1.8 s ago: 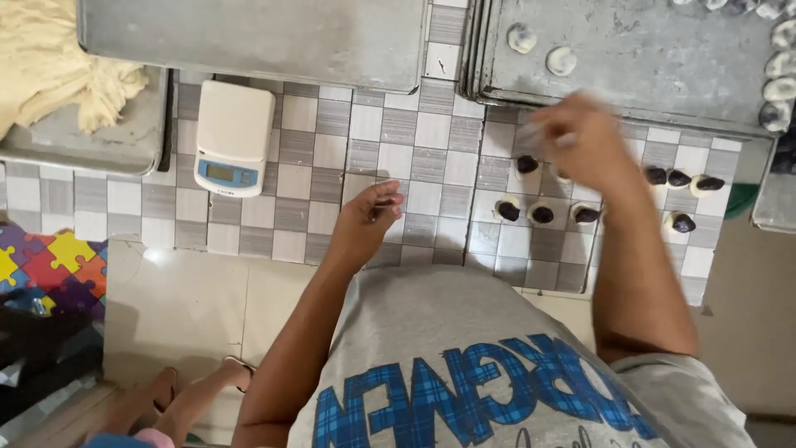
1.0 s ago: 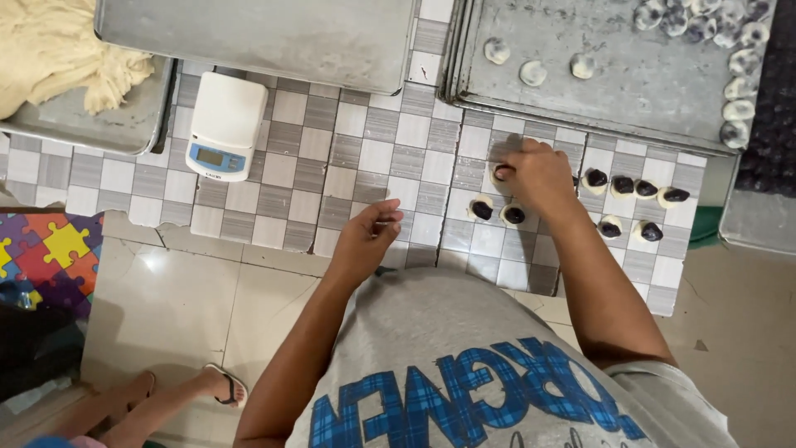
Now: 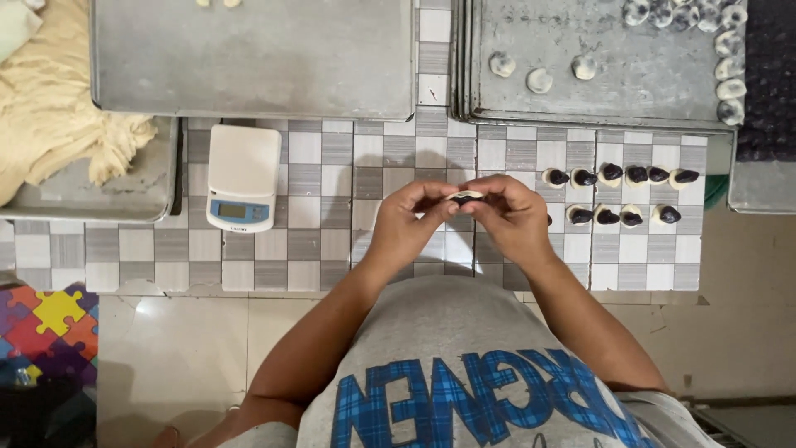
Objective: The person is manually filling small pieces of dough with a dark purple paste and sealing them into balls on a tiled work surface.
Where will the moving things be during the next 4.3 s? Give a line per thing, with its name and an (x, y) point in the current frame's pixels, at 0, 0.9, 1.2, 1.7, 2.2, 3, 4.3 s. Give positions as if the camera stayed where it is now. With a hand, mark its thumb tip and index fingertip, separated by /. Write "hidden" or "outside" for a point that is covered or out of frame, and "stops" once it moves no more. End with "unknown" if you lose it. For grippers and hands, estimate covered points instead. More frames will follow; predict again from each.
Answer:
dough piece with purple filling: (464, 198) (449, 205) (449, 209) (442, 202) (438, 200) (439, 179) (428, 177)
left hand: (456, 204)/(455, 187) (449, 211)/(448, 192) (447, 218)/(447, 192) (439, 209)/(435, 194) (436, 211)/(434, 188) (405, 197)/(406, 179) (393, 190)/(397, 176)
right hand: (461, 208)/(467, 186) (467, 208)/(447, 194) (457, 210)/(457, 201) (456, 213)/(453, 176) (443, 199)/(437, 184) (436, 197)/(434, 157) (404, 154)/(415, 100)

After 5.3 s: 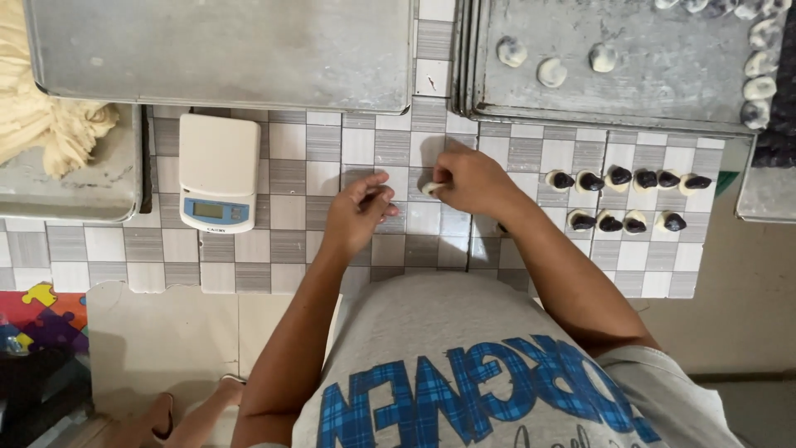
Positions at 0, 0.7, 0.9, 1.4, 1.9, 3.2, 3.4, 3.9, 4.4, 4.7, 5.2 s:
dough piece with purple filling: (433, 188) (602, 57) stops
dough piece with purple filling: hidden (509, 223) (502, 224) (491, 263) (472, 252) (462, 236) (461, 232) (453, 230) (442, 205) (443, 194) (439, 192)
left hand: (387, 194)/(387, 178) (424, 242)/(421, 220) (444, 251)/(443, 230) (505, 274)/(514, 250) (468, 257)/(459, 235) (450, 240)/(446, 223) (450, 246)/(455, 223) (445, 235)/(444, 215) (446, 249)/(421, 186) (396, 216)/(373, 175) (385, 206)/(366, 171)
right hand: (437, 195)/(438, 183) (512, 241)/(514, 206) (509, 238)/(513, 221) (508, 271)/(500, 266) (468, 268)/(467, 243) (469, 248)/(475, 214) (472, 228)/(475, 214) (456, 239)/(456, 221) (451, 208)/(443, 200) (453, 195)/(434, 181) (436, 189)/(438, 172)

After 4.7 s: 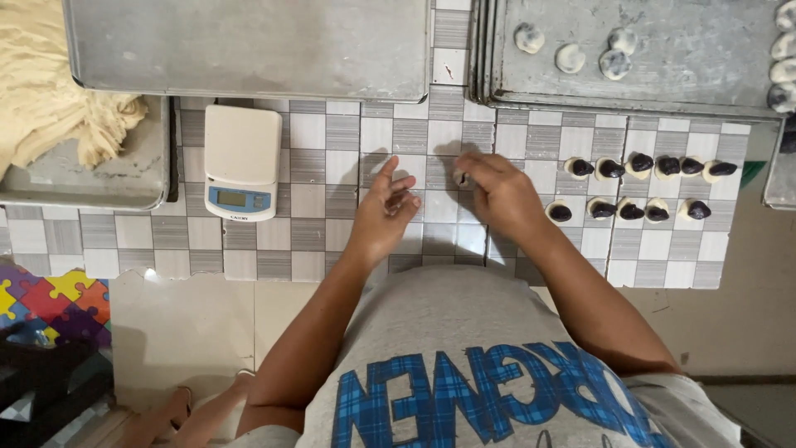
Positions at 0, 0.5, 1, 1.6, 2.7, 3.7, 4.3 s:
left hand: (417, 200)/(393, 161) (404, 192)/(386, 159) (398, 191)/(387, 160) (396, 188)/(386, 160) (393, 182)/(387, 158) stops
right hand: (472, 180)/(454, 166) (455, 175)/(457, 158) (446, 186)/(453, 166) (456, 184)/(468, 161) (463, 201)/(445, 176) (460, 180)/(439, 157) (460, 174)/(460, 158)

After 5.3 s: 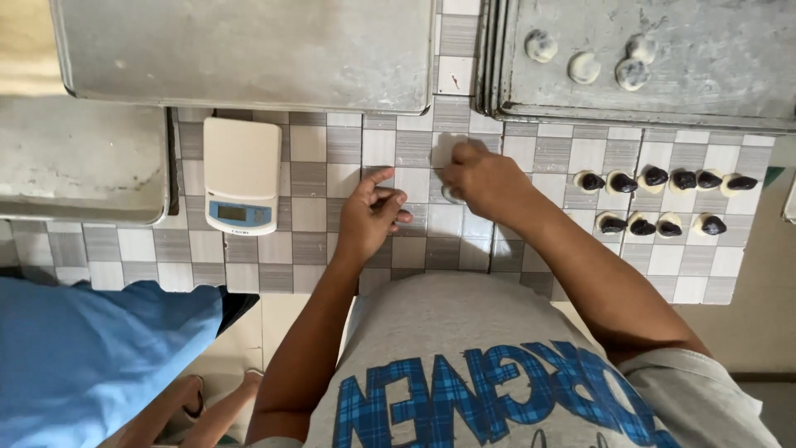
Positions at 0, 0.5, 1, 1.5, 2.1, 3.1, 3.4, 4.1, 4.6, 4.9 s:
dough piece with purple filling: (451, 190) (456, 192) (534, 112) (620, 23) stops
dough piece with purple filling: (590, 182) (590, 182) (590, 182) (587, 183) (611, 275) (557, 274) (558, 266) (562, 262) (529, 281) (515, 277)
left hand: (399, 197)/(390, 173) (400, 196)/(390, 173) (402, 195)/(394, 174) (422, 212)/(412, 186) (609, 275)/(620, 240) (537, 266)/(541, 231) (536, 253)/(538, 225) (532, 244)/(536, 228) (516, 271)/(520, 244) (493, 272)/(495, 250)
right hand: (456, 197)/(451, 184) (467, 201)/(460, 196) (653, 46)/(673, 4) (588, 187)/(588, 174) (595, 267)/(602, 249) (556, 268)/(553, 259) (560, 261)/(566, 238) (569, 256)/(558, 242) (543, 275)/(528, 267) (512, 278)/(512, 254)

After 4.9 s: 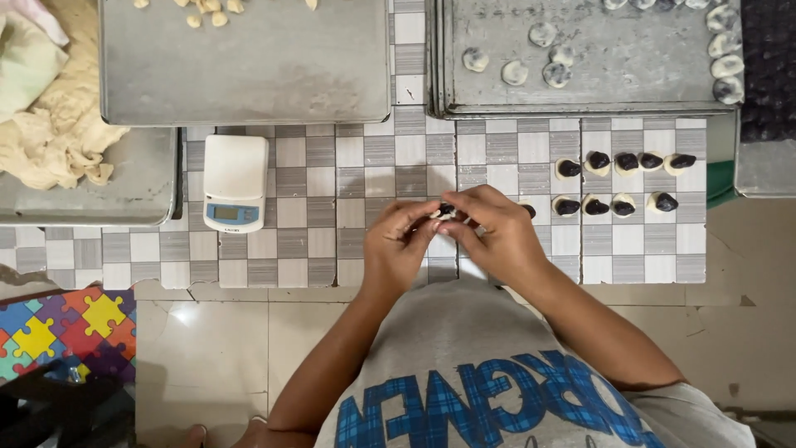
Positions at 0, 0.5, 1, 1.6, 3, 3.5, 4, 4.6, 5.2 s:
dough piece with purple filling: (444, 212) (429, 191) (417, 176) (413, 183) (409, 182) (410, 184) (411, 185) (410, 189) (418, 188)
left hand: (435, 222)/(432, 199) (398, 231)/(376, 182) (350, 212)/(333, 181) (344, 209)/(333, 180) (344, 206)/(335, 180) (341, 205)/(334, 179) (343, 205)/(337, 179) (342, 209)/(339, 182) (354, 214)/(345, 187)
right hand: (449, 222)/(443, 196) (425, 192)/(412, 192) (410, 191)/(411, 164) (411, 197)/(402, 181) (395, 189)/(393, 160) (358, 152)/(367, 110) (408, 185)/(418, 164) (411, 188)/(404, 176) (423, 190)/(420, 180)

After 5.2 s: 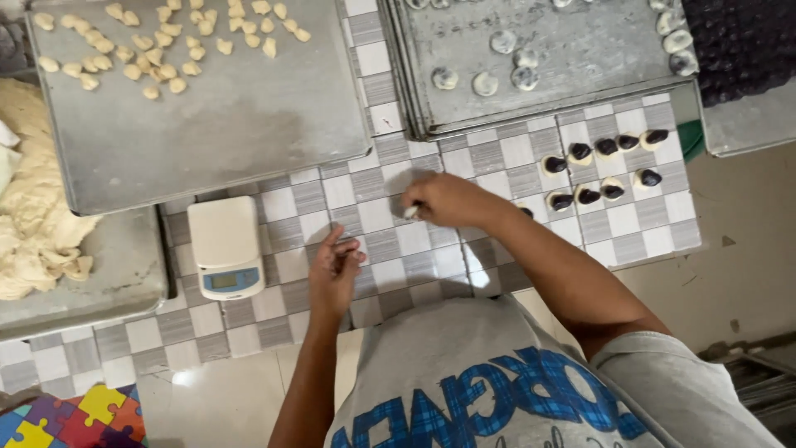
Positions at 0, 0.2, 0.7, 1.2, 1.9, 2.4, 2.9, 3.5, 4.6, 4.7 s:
dough piece with purple filling: (412, 212) (618, 73) (589, 45) stops
dough piece with purple filling: (526, 213) (526, 213) (526, 213) (521, 225) (532, 214) (526, 221) (522, 222) (512, 220) (500, 186) (502, 186)
left hand: (356, 254)/(341, 229) (399, 256)/(381, 233) (510, 240)/(494, 213) (532, 235)/(506, 198) (524, 229)/(528, 211) (529, 235)/(524, 206) (529, 229)/(523, 209) (519, 224)/(519, 203) (461, 227)/(430, 186) (451, 229)/(418, 190)
right hand: (420, 215)/(414, 206) (616, 75)/(636, 67) (541, 212)/(532, 189) (530, 233)/(527, 222) (536, 223)/(540, 195) (541, 218)/(541, 206) (554, 225)/(550, 198) (545, 219)/(528, 207) (511, 189)/(490, 169) (510, 193)/(496, 164)

